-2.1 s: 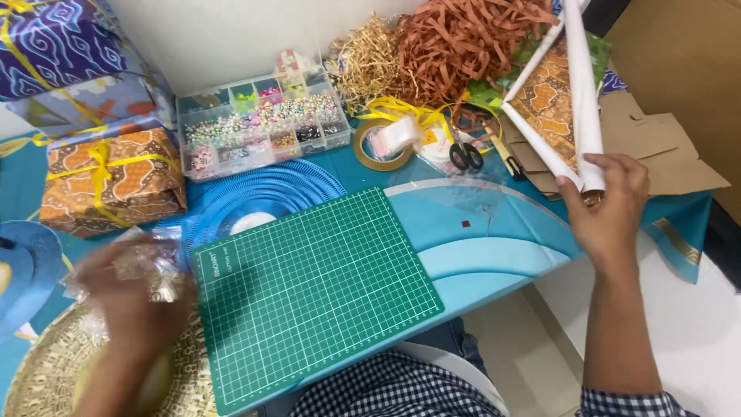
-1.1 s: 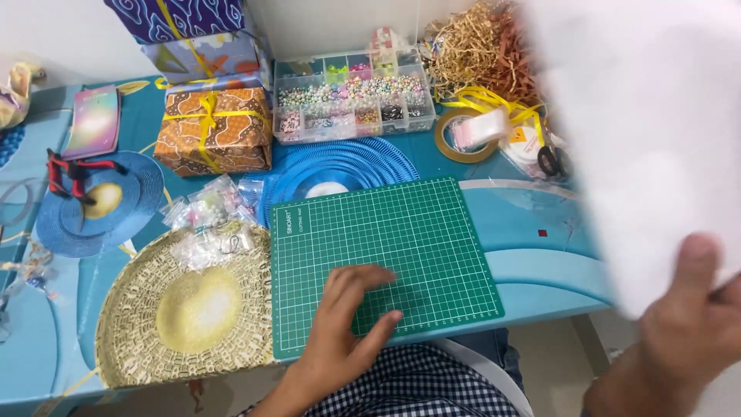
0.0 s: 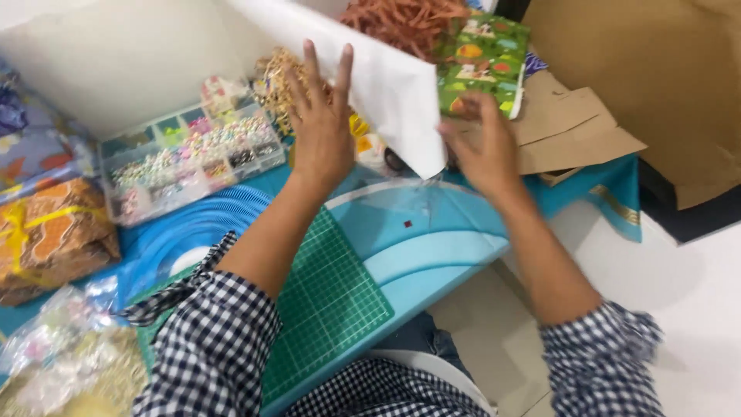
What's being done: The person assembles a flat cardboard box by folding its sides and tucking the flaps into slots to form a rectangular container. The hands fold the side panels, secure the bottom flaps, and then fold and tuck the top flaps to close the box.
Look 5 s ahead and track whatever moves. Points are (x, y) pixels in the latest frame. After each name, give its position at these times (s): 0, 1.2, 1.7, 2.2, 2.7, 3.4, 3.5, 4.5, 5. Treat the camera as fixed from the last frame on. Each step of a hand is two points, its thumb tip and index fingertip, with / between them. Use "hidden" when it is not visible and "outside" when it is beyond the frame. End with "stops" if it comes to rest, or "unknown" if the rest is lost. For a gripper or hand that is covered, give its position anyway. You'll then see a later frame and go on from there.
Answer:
orange patterned wrapping paper with white back: (376, 81) (481, 80) (451, 104) (414, 139) stops
brown cardboard folding box: (556, 130) (656, 87) (567, 89) (439, 93) (239, 303) (263, 289) (262, 291) (269, 277) (265, 278)
left hand: (318, 133)/(350, 53) (414, 74)/(422, 61) (396, 105)/(428, 59) (337, 138)/(330, 99) (157, 338)/(181, 316) (215, 353)/(229, 334) (217, 351)/(229, 335) (330, 347)/(278, 300) (369, 373)/(337, 300)
right hand: (439, 128)/(462, 103) outside/(739, 69) unknown

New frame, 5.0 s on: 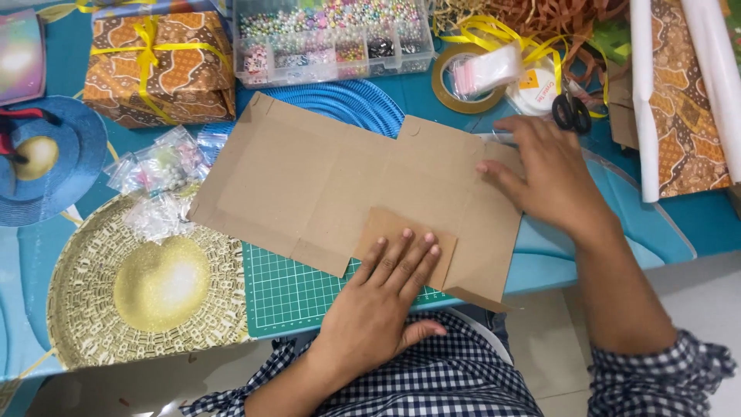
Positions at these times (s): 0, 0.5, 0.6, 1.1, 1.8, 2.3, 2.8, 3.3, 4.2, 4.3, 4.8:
brown cardboard folding box: (370, 195) (360, 202) (361, 202) (356, 202) (353, 204) (355, 203) (347, 202) (361, 213) (368, 198) (367, 195) (373, 186)
left hand: (447, 334)/(441, 249) (447, 344)/(444, 257) (444, 331)/(434, 252) (450, 287)/(416, 218) (448, 277)/(410, 206) (451, 279)/(443, 215) (379, 299)/(316, 222) (281, 275)/(282, 237) (295, 230)/(315, 208) (303, 234)/(310, 209) (287, 242)/(316, 228)
right hand: (482, 168)/(495, 131) (454, 224)/(456, 213) (445, 234)/(444, 227) (427, 215)/(402, 170) (471, 291)/(452, 208) (455, 281)/(450, 209) (516, 311)/(491, 197) (446, 322)/(469, 290) (433, 318)/(438, 319) (431, 319)/(433, 314) (437, 292)/(449, 282)

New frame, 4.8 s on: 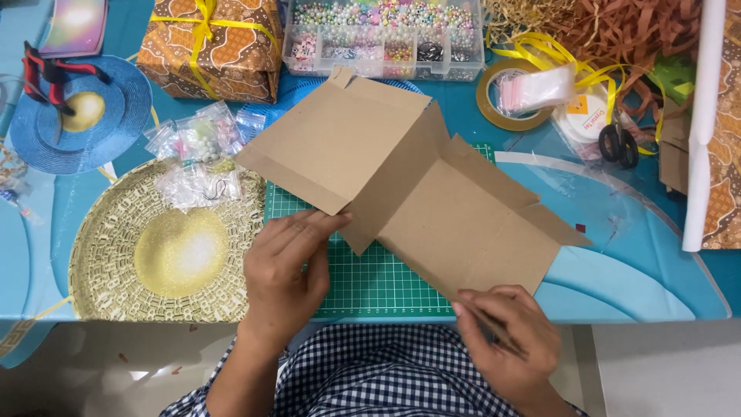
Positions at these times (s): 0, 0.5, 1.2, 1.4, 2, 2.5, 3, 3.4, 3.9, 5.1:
brown cardboard folding box: (405, 188) (412, 178) (414, 195) (422, 191) (429, 198) (421, 195) (415, 189) (424, 178) (421, 176) (434, 195)
left hand: (312, 230)/(343, 220) (367, 244)/(379, 240) (383, 253)/(397, 248) (410, 245)/(404, 250) (436, 264)/(430, 271) (331, 257)/(361, 220) (412, 242)/(422, 244) (435, 238)/(424, 256) (420, 247)/(422, 251) (401, 248)/(424, 252)
right hand: (453, 305)/(468, 297) (465, 298)/(479, 272) (485, 303)/(480, 306) (502, 287)/(521, 261) (459, 294)/(452, 287) (453, 286)/(451, 281) (435, 296)/(430, 281) (443, 277)/(452, 275) (448, 274)/(446, 280) (433, 255)/(446, 286)

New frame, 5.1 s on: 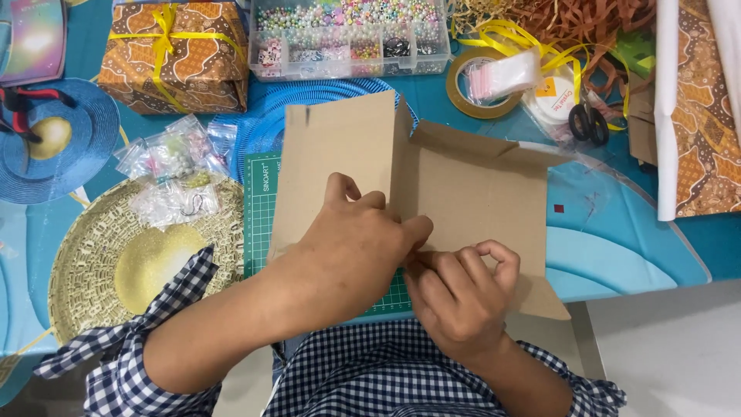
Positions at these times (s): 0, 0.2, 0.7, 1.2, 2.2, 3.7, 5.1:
brown cardboard folding box: (405, 191) (403, 190) (397, 190) (398, 197) (377, 180) (356, 171) (334, 184)
left hand: (378, 247)/(401, 249) (377, 253)/(405, 246) (393, 239)/(390, 243) (393, 242)/(401, 247) (408, 242)/(432, 240) (420, 236)/(414, 245) (404, 253)/(425, 246)
right hand: (408, 250)/(424, 280) (415, 244)/(430, 278) (424, 254)/(431, 246) (416, 251)/(426, 238) (496, 251)/(505, 244) (443, 236)/(442, 237) (428, 267)/(429, 272)

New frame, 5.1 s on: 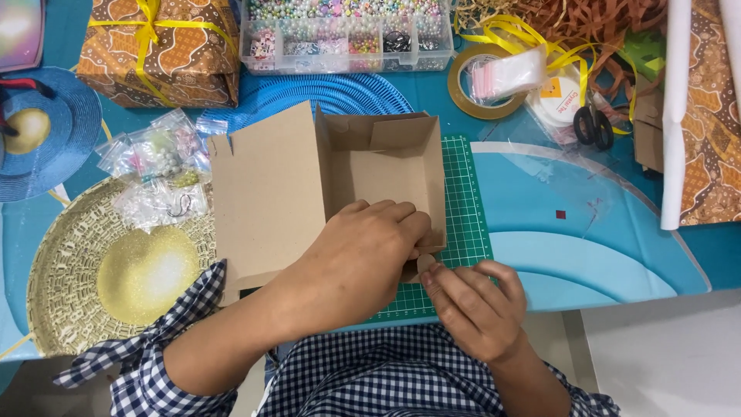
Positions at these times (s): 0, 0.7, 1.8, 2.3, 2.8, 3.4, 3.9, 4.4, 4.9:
brown cardboard folding box: (330, 188) (330, 187) (337, 186) (362, 212) (410, 203) (372, 180) (381, 195) (384, 172) (374, 160)
left hand: (402, 261)/(424, 254) (418, 261)/(420, 267) (413, 276)/(420, 261) (385, 352)/(376, 353) (317, 316)/(318, 320) (418, 364)/(384, 253) (316, 326)/(310, 361) (363, 264)/(352, 251) (325, 241)/(335, 235)
right hand: (426, 275)/(428, 281) (426, 283)/(428, 288) (431, 264)/(444, 259) (572, 229)/(543, 202) (462, 232)/(469, 233) (417, 246)/(421, 222) (443, 231)/(425, 245) (382, 235)/(397, 219) (483, 200)/(473, 196)

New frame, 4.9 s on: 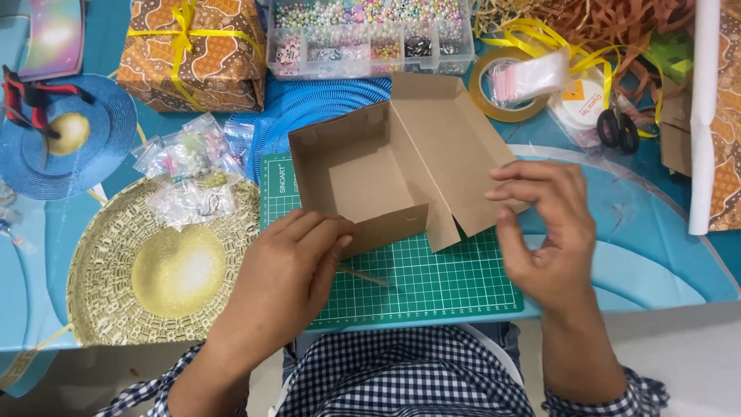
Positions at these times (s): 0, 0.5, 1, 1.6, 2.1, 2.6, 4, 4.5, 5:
brown cardboard folding box: (394, 162) (406, 166) (407, 170) (407, 166) (406, 159) (406, 171) (391, 160) (404, 147) (406, 146)
left hand: (345, 241)/(355, 235) (357, 275)/(383, 251) (359, 272)/(374, 262) (350, 241)/(356, 236) (344, 255)/(362, 229) (362, 264)/(397, 271) (350, 274)/(368, 232) (368, 248)/(374, 242) (362, 251)/(379, 241)
right hand: (502, 202)/(492, 198) (448, 233)/(455, 229) (443, 228)/(431, 238) (435, 227)/(434, 238) (453, 259)/(444, 221) (453, 233)/(448, 222) (416, 220)/(409, 217) (454, 198)/(431, 199) (417, 233)/(424, 225)

